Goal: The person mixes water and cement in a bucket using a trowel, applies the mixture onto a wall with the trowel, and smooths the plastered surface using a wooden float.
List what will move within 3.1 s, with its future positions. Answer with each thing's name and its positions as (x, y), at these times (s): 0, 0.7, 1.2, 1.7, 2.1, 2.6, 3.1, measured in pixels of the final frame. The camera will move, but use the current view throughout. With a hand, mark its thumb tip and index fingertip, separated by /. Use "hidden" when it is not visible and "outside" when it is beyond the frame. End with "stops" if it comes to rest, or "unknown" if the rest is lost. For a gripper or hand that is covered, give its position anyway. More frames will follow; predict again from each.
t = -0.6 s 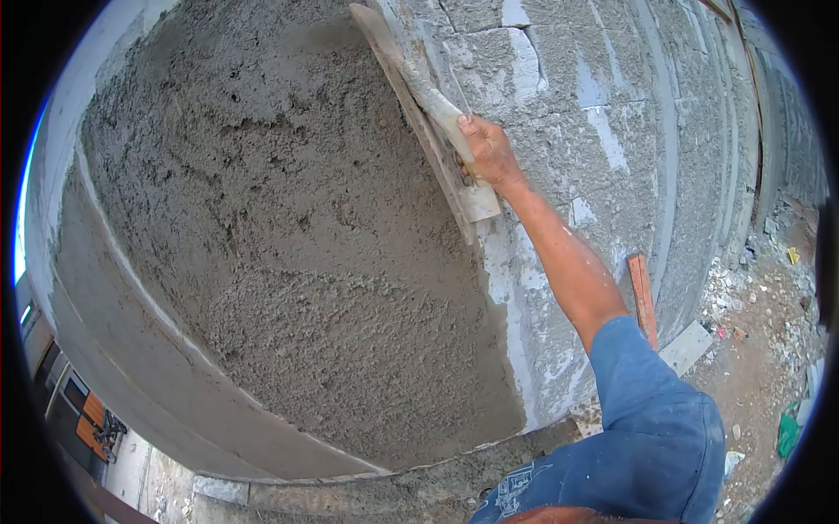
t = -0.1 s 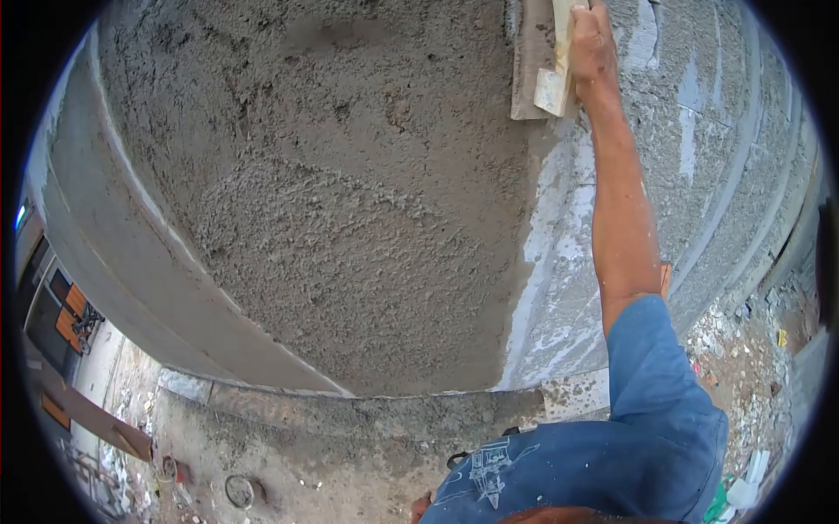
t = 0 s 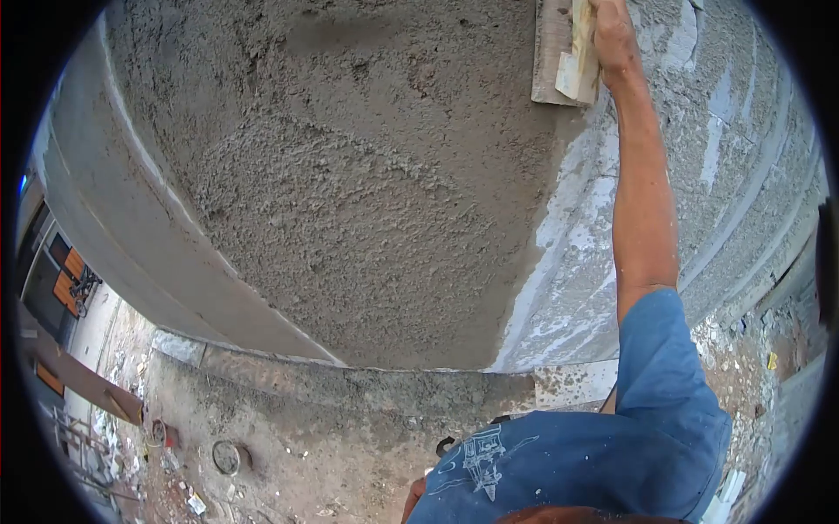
long wooden float: (566, 46) (552, 147) (531, 153) (475, 195) (430, 171) (328, 150) (316, 156)
left hand: (429, 462)/(425, 465) (484, 481)/(481, 484) (498, 470)/(494, 475) (487, 474)/(485, 476) (495, 472)/(485, 467) (485, 467)/(480, 460) (481, 461)/(475, 457)
right hand: outside (555, 153)/(562, 102) (525, 207)/(529, 165) (493, 237)/(494, 199) (453, 217)/(451, 175) (346, 176)/(334, 133) (324, 169)/(305, 132)

